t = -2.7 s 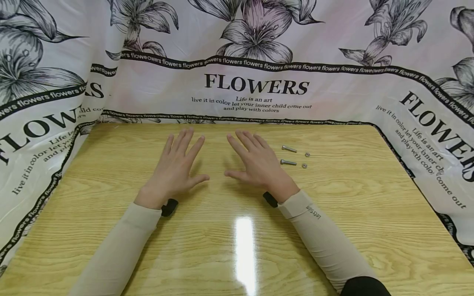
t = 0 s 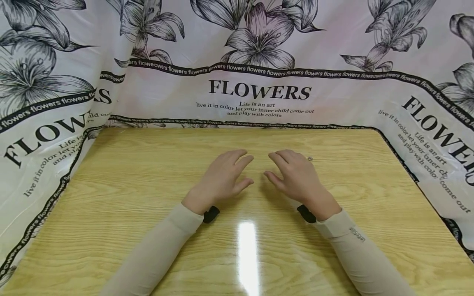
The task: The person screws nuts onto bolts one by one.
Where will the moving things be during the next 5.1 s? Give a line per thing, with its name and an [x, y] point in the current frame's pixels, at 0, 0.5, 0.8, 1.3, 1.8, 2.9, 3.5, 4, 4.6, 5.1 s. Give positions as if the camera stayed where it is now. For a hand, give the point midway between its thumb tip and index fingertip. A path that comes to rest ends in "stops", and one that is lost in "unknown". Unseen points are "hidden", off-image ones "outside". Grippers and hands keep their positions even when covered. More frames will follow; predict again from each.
left hand: [256, 168] [265, 169] [269, 169] [275, 169] [283, 169] [292, 169] stops
right hand: [271, 164] [278, 164] [283, 163] [287, 162] [296, 163] [309, 163] [311, 165] [312, 166] [309, 168] [308, 170]

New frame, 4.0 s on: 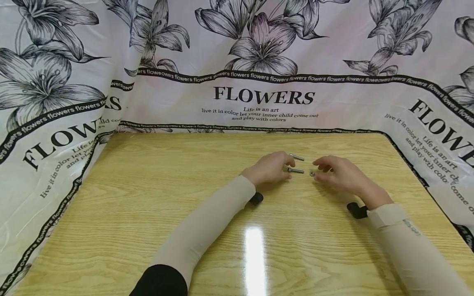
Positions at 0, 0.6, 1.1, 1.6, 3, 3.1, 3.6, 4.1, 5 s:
silver bolt: [295, 170] [296, 170] [296, 172] [296, 173] [296, 173] [295, 172] [291, 171] [285, 171] [274, 171]
silver hex nut: [312, 173] [312, 173] [311, 174] [311, 175] [312, 175] [311, 175] [307, 173] [300, 173] [290, 172]
left hand: [297, 171] [296, 171] [297, 173] [296, 175] [296, 172] [295, 171] [291, 170] [285, 170] [274, 170]
right hand: [317, 170] [314, 172] [312, 174] [313, 175] [314, 174] [313, 173] [309, 172] [302, 173] [292, 172]

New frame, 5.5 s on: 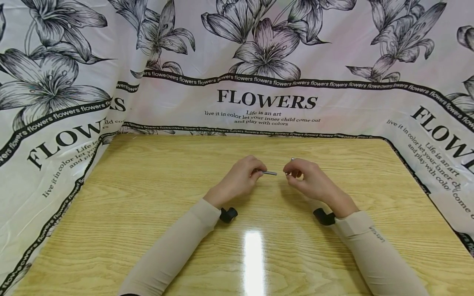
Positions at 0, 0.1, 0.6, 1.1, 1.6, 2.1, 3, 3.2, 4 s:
silver bolt: [269, 173] [267, 172] [261, 171] [257, 171] [253, 167] stops
silver hex nut: [287, 173] [286, 173] [279, 172] [272, 171] [266, 170] [262, 167] stops
left hand: [268, 172] [266, 171] [261, 171] [257, 171] [253, 168] stops
right hand: [289, 175] [288, 175] [281, 173] [274, 172] [268, 171] [264, 169] stops

